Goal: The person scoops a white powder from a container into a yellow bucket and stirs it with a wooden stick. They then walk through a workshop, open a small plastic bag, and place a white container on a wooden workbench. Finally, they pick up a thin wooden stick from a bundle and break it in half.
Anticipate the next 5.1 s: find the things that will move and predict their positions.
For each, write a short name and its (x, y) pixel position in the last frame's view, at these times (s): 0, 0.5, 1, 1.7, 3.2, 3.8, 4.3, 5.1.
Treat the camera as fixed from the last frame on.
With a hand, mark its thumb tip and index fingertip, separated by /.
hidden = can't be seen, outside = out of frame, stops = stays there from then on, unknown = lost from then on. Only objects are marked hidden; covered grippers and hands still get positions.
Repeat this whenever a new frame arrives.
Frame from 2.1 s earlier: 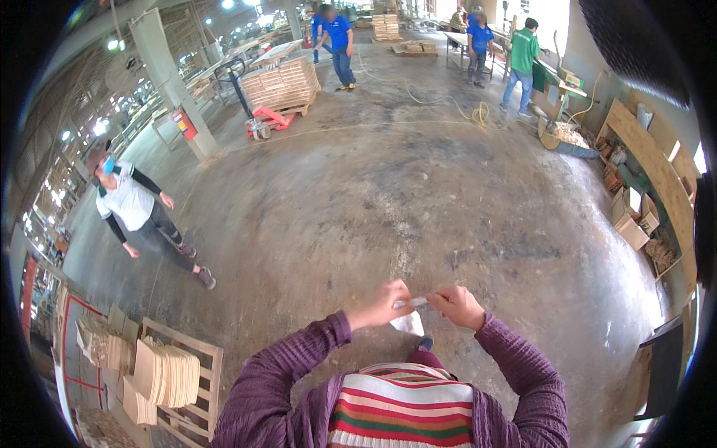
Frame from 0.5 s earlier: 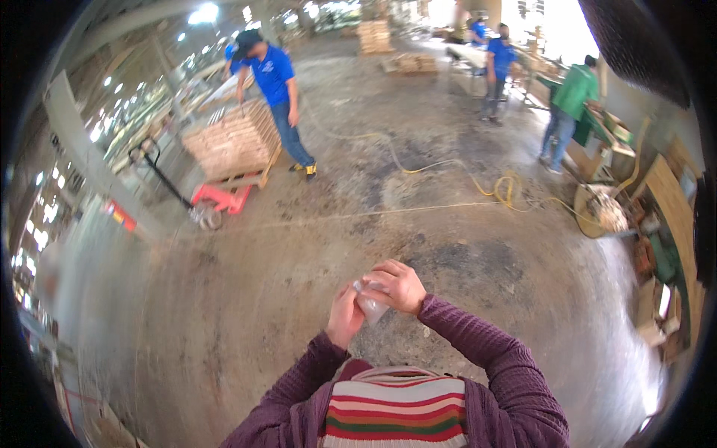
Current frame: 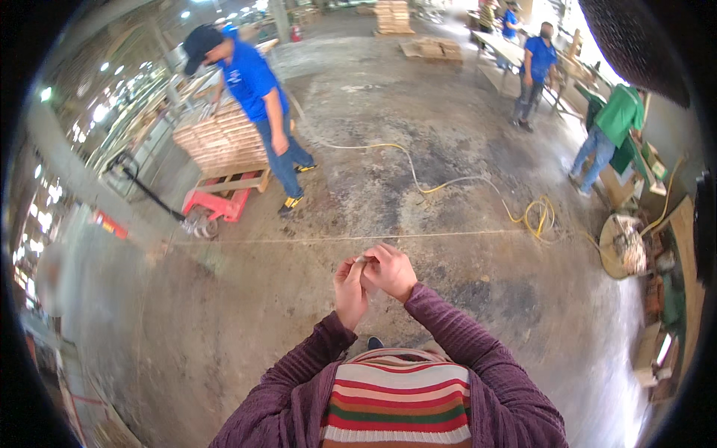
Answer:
small plastic bag with white contents: (366, 276) (407, 176) (418, 116) (420, 91) hidden (354, 38) (324, 31) (310, 18)
left hand: (359, 259)/(361, 259) (397, 163)/(404, 161) (413, 108)/(418, 109) (413, 83)/(413, 85) (376, 43)/(375, 46) (354, 34)/(356, 37) (325, 26)/(327, 28) (311, 17)/(312, 19)
right hand: (367, 265)/(370, 257) (405, 161)/(404, 159) (419, 108)/(417, 102) (417, 85)/(416, 83) (374, 45)/(377, 45) (354, 33)/(358, 33) (325, 25)/(324, 28) (314, 14)/(310, 17)

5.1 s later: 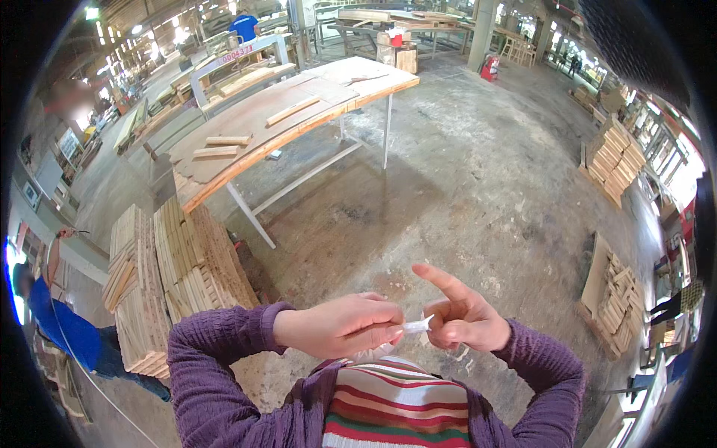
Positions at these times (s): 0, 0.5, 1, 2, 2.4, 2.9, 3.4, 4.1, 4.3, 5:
small plastic bag with white contents: (381, 343) (448, 161) (465, 95) (468, 66) (471, 58) (458, 39) (448, 26) (416, 28) (405, 29) (394, 28)
left hand: (398, 338)/(396, 338) (435, 149)/(441, 157) (459, 95)/(459, 100) (469, 61)/(472, 64) (474, 55)/(476, 58) (460, 34)/(462, 38) (447, 25)/(445, 27) (411, 26)/(414, 27) (400, 27)/(403, 28) (389, 27)/(390, 27)
right hand: (441, 327)/(411, 299) (452, 133)/(445, 146) (472, 91)/(473, 105) (481, 59)/(476, 61) (477, 52)/(473, 54) (460, 32)/(464, 34) (449, 24)/(451, 26) (420, 17)/(421, 19) (420, 21)/(421, 23) (391, 28)/(391, 29)

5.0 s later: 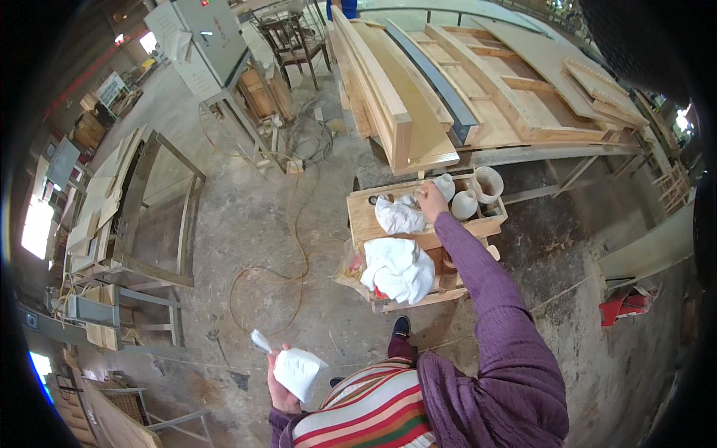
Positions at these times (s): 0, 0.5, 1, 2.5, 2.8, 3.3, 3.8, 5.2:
small plastic bag with white contents: (297, 371) (318, 341) (315, 340) (322, 256) (336, 237) (337, 231) (336, 231) (322, 226)
small knife with wooden handle: hidden hidden hidden (369, 236) (362, 232) (352, 234) (352, 230) (353, 227)
left hand: (267, 357)/(280, 351) (284, 329)/(295, 324) (287, 325)/(297, 320) (335, 237)/(342, 244) (350, 227)/(351, 235) (352, 225)/(351, 229) (353, 223)/(351, 229) (326, 210)/(334, 216)
right hand: (414, 186)/(419, 186) (415, 170)/(415, 168) (407, 170)/(409, 164) (371, 246)/(369, 243) (357, 242)/(366, 233) (351, 246)/(359, 227) (350, 245)/(357, 225) (353, 230)/(359, 225)

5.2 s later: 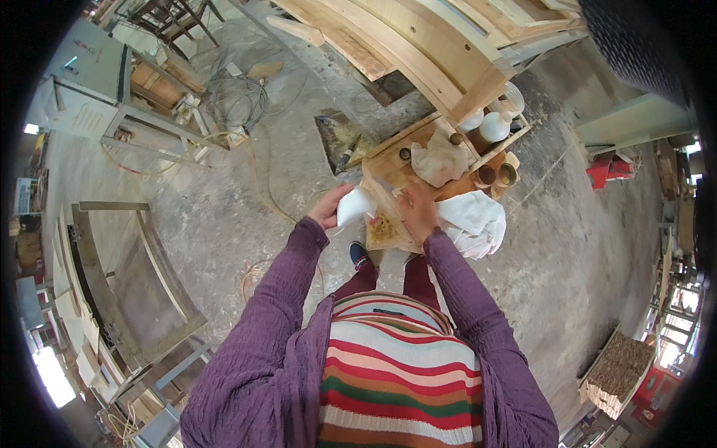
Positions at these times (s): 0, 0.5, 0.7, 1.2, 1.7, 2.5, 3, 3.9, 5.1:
small plastic bag with white contents: (354, 206) (316, 243) (311, 261) (352, 231) (385, 223) (387, 249) (384, 266) (383, 261) (393, 257)
small knife with wooden handle: (398, 194) (364, 214) (378, 224) (382, 216) (418, 207) (424, 172) (427, 155) (438, 144) (442, 139)
left hand: (352, 185)/(362, 186) (304, 231)/(316, 227) (298, 249)/(310, 246) (336, 219)/(352, 215) (358, 208)/(385, 207) (387, 236)/(405, 238) (375, 253)/(389, 246) (374, 247)/(385, 241) (383, 243)/(395, 236)
right hand: (401, 198)/(402, 188) (378, 214)/(380, 209) (383, 226)/(384, 220) (374, 225)/(372, 221) (405, 213)/(403, 206) (429, 209)/(423, 188) (426, 164)/(427, 155) (436, 156)/(438, 155) (439, 148)/(440, 147)

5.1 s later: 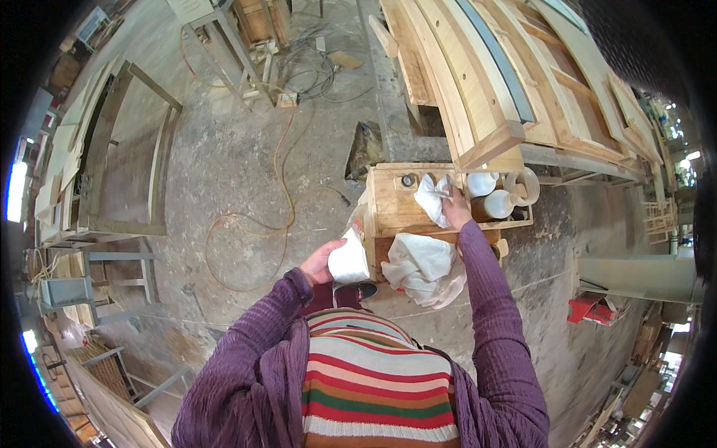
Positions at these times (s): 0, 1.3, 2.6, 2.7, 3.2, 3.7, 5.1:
small plastic bag with white contents: (348, 259) (348, 268) (371, 209) stops
small knife with wooden handle: (450, 190) (458, 190) (405, 211) (400, 211) (387, 205) (386, 203) (384, 196)
left hand: (347, 241)/(361, 243) (345, 251)/(363, 255) (381, 195)/(377, 191) (382, 194)/(378, 191) (381, 189)/(379, 197) stops
right hand: (444, 196)/(445, 197) (448, 198)/(448, 195) (403, 220)/(409, 217) (394, 219)/(404, 211) (386, 211)/(394, 194) (385, 212)/(393, 195) (383, 206)/(388, 189)

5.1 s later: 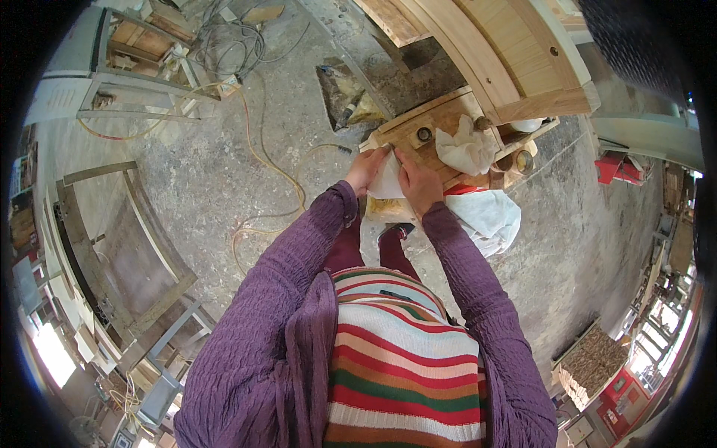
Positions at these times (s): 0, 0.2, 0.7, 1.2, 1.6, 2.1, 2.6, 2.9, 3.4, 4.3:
small plastic bag with white contents: (385, 179) (385, 180) (386, 180) (378, 187) (357, 213) (341, 209) (369, 202) (378, 186) (371, 182) (369, 180)
small knife with wooden handle: (398, 159) (397, 161) (407, 180) (427, 194) (387, 179) (402, 182) (423, 191) (419, 203) (417, 194) (402, 178)
left hand: (386, 145)/(392, 155) (385, 145)/(391, 155) (387, 146)/(393, 156) (378, 157)/(387, 164) (360, 186)/(370, 187) (343, 181)/(352, 183) (384, 176)/(389, 179) (397, 161)/(396, 171) stops
right hand: (402, 171)/(399, 149) (404, 174)/(401, 154) (411, 195)/(408, 173) (420, 211)/(421, 195) (378, 191)/(381, 190) (392, 206)/(402, 202) (412, 210)/(418, 210) (416, 218)/(421, 218) (418, 213)/(422, 193) (407, 200)/(408, 173)

